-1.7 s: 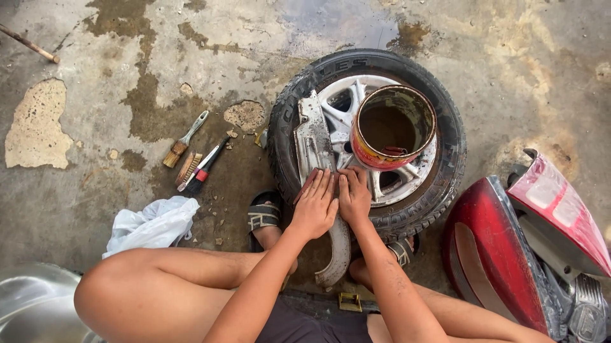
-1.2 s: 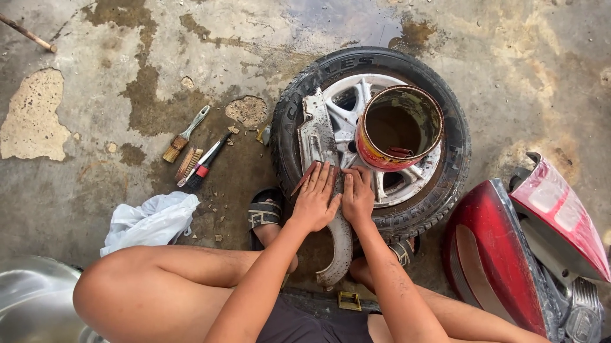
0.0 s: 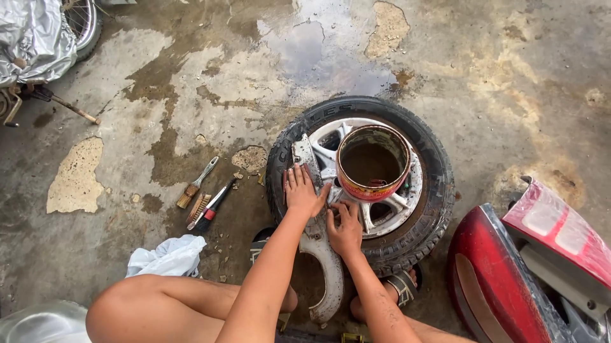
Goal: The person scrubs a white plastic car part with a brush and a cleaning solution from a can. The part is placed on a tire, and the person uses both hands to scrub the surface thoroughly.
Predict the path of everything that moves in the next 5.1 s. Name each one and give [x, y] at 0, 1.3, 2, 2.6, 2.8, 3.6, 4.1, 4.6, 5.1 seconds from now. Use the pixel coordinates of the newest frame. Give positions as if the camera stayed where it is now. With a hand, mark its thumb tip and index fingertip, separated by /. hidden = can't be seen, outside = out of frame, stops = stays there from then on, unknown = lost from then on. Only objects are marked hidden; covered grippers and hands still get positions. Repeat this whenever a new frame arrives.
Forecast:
reddish sandpaper sheet: [296, 177] [298, 221] [293, 171] [294, 182] [294, 163] [295, 150] [299, 171] [296, 169] [294, 160]
long white curved plastic part: [315, 229] [316, 215] [317, 223] [318, 231] [318, 224] [320, 220] [321, 223] [318, 225] [317, 217]
left hand: [332, 185]/[303, 168] [344, 247]/[315, 213] [338, 186]/[303, 162] [331, 200]/[307, 175] [332, 176]/[307, 156] [333, 160]/[309, 141] [331, 184]/[312, 164] [331, 188]/[306, 164] [328, 168]/[304, 152]

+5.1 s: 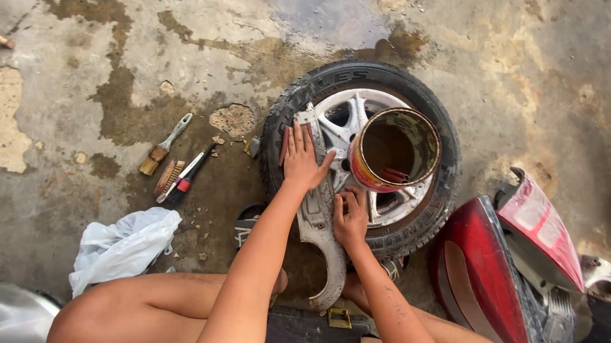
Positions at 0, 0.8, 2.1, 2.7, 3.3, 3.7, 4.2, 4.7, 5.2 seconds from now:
reddish sandpaper sheet: [295, 136] [298, 143] [298, 172] [299, 104] [295, 199] [299, 188] [300, 123] [299, 122] [304, 208]
long white curved plastic part: [316, 204] [316, 207] [332, 188] [319, 192] [319, 194] [321, 185] [315, 200] [316, 197] [316, 186]
left hand: [336, 152]/[306, 127] [335, 163]/[313, 135] [331, 194]/[315, 162] [340, 113]/[309, 92] [328, 214]/[310, 185] [336, 203]/[313, 174] [342, 134]/[310, 110] [339, 136]/[310, 111] [342, 234]/[322, 195]
right hand: [340, 194]/[337, 199] [331, 208]/[335, 199] [348, 185]/[349, 184] [340, 189]/[340, 186] [343, 185]/[340, 181] [343, 184]/[339, 181] [345, 188]/[340, 186] [344, 185]/[340, 182] [343, 183]/[339, 181]

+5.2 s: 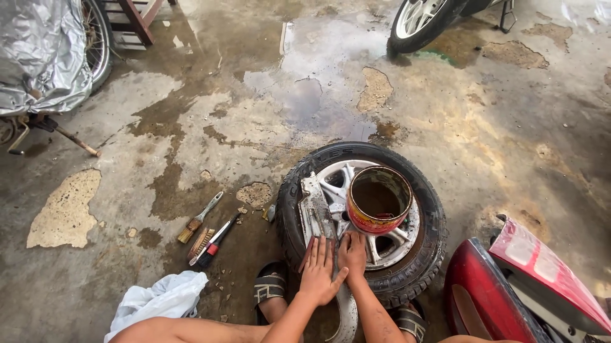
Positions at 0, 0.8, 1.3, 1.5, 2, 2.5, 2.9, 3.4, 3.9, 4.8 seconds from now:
reddish sandpaper sheet: [315, 250] [313, 180] [313, 183] [311, 205] [314, 231] [307, 183] [307, 201] [312, 258] [316, 237] [307, 185]
long white curved plastic part: [326, 240] [328, 246] [327, 250] [327, 258] [330, 242] [327, 245] [327, 256] [329, 248] [332, 248] [325, 248]
left hand: [348, 268]/[329, 240] [343, 183]/[321, 173] [345, 191]/[322, 175] [347, 215]/[323, 196] [346, 245]/[325, 222] [338, 191]/[316, 177] [340, 215]/[317, 197] [348, 281]/[327, 251] [352, 258]/[328, 231] [343, 197]/[318, 179]
right hand: [348, 235]/[345, 235] [347, 240]/[347, 240] [347, 237]/[347, 238] [348, 236]/[348, 236] [346, 237]/[347, 238] [350, 236]/[348, 240] [349, 234]/[348, 239] [347, 236]/[347, 240] [347, 237]/[347, 240] [343, 240]/[347, 247]

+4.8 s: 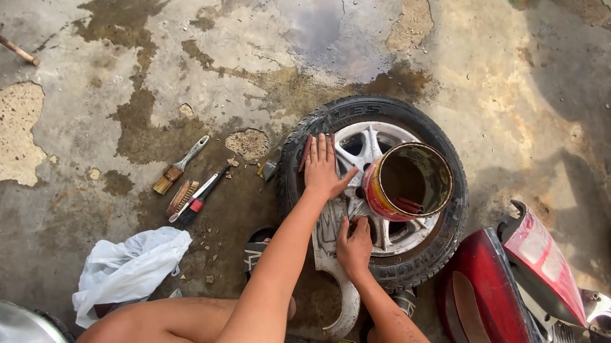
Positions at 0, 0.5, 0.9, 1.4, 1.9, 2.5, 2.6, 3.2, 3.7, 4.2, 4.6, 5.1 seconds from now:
reddish sandpaper sheet: [316, 148] [318, 139] [319, 164] [320, 149] [327, 174] [322, 158] [322, 174] [320, 223] [319, 225] [320, 222] [321, 221] [318, 161]
long white curved plastic part: [329, 227] [327, 221] [331, 230] [331, 227] [332, 242] [331, 232] [331, 239] [340, 238] [340, 238] [340, 238] [340, 238] [330, 232]
left hand: [360, 171]/[329, 141] [356, 166]/[333, 134] [355, 193]/[335, 157] [361, 169]/[329, 141] [371, 200]/[339, 165] [348, 174]/[334, 150] [350, 195]/[335, 167] [345, 247]/[338, 218] [354, 268]/[337, 219] [353, 263]/[338, 216] [353, 254]/[338, 214] [345, 177]/[333, 152]
right hand: [350, 217]/[352, 223] [350, 218]/[352, 221] [349, 216]/[353, 219] [346, 216]/[351, 219] [346, 217]/[352, 219] [351, 213]/[352, 217] [357, 214]/[353, 216] [372, 198]/[369, 203] [394, 160]/[400, 158] [385, 163]/[393, 177] [330, 183]/[327, 196] [341, 231]/[345, 215]

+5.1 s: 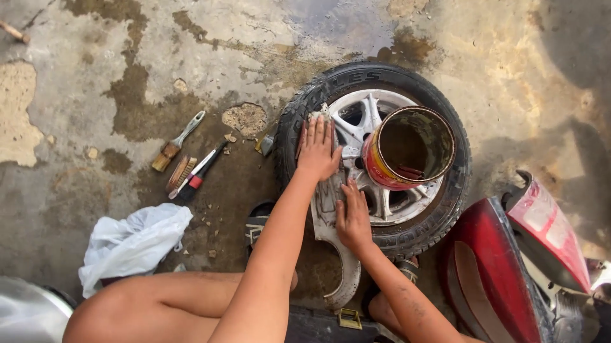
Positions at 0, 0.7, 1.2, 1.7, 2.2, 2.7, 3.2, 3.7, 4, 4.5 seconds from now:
reddish sandpaper sheet: [314, 131] [317, 171] [319, 119] [327, 141] [325, 132] [328, 153] [317, 187] [313, 193] [313, 172] [314, 154]
long white curved plastic part: [327, 201] [333, 221] [333, 195] [334, 209] [332, 205] [342, 214] [348, 211] [336, 211] [336, 217] [332, 217]
left hand: [343, 147]/[330, 122] [347, 192]/[332, 163] [349, 132]/[333, 108] [353, 158]/[343, 133] [351, 148]/[340, 124] [355, 171]/[342, 144] [339, 203]/[329, 177] [336, 209]/[324, 184] [342, 185]/[322, 160] [355, 176]/[324, 144]
right hand: [339, 202]/[342, 185] [348, 196]/[350, 184] [346, 198]/[348, 188] [352, 197]/[348, 186] [347, 198]/[346, 188] [351, 197]/[350, 189] [349, 200]/[350, 190] [340, 199]/[341, 188] [344, 200]/[344, 189] [346, 200]/[348, 190]

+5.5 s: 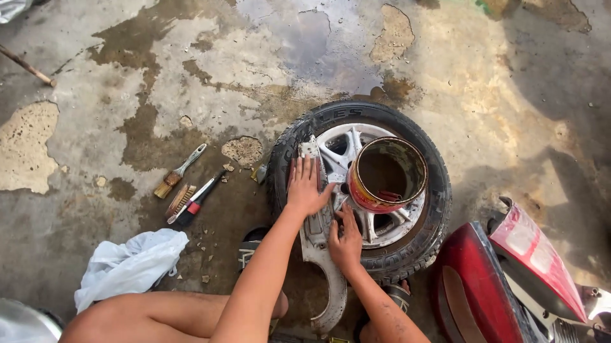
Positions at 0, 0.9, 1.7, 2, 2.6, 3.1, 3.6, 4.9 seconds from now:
reddish sandpaper sheet: [303, 169] [306, 168] [310, 171] [303, 173] [305, 178] [309, 182] [310, 182] [308, 194]
left hand: [336, 186]/[315, 160] [344, 186]/[323, 161] [348, 192]/[327, 163] [336, 186]/[317, 164] [338, 193]/[317, 169] [342, 203]/[323, 175] [341, 203]/[327, 175] [343, 207]/[315, 184]
right hand: [334, 220]/[336, 212] [337, 217]/[339, 206] [334, 219]/[336, 209] [337, 218]/[344, 202] [336, 219]/[345, 202] [335, 219]/[335, 211] stops

